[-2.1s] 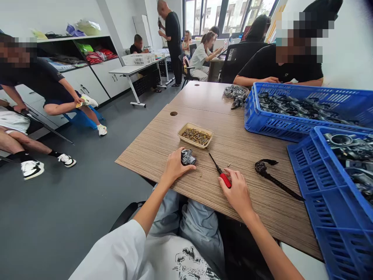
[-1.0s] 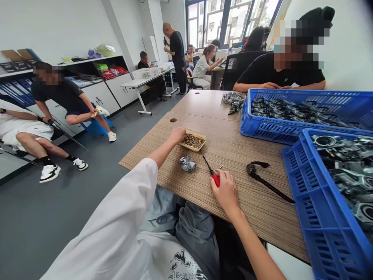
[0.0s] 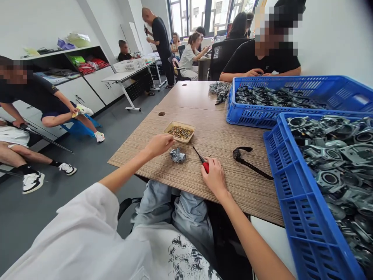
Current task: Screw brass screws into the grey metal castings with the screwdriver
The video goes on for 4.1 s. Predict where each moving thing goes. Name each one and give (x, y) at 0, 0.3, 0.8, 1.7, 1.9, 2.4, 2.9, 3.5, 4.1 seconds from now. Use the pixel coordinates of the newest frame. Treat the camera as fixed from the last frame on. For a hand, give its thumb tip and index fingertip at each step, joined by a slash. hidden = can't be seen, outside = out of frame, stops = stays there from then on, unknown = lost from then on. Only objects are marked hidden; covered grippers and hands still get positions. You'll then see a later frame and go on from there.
red-handled screwdriver: (203, 161) (203, 161) (203, 161) (209, 162) (208, 166) (203, 169) stops
left hand: (175, 141)/(172, 144) (171, 156)/(171, 158) (178, 158)/(175, 155) (184, 155)/(180, 149) (184, 156)/(180, 148) (183, 157)/(178, 145) (182, 157)/(179, 145) stops
right hand: (203, 165)/(204, 159) (203, 165)/(204, 159) (203, 165)/(205, 159) (207, 167)/(210, 164) (210, 170)/(210, 169) (205, 173)/(205, 170) (204, 174)/(204, 170) (204, 174)/(205, 169) (203, 174)/(208, 173)

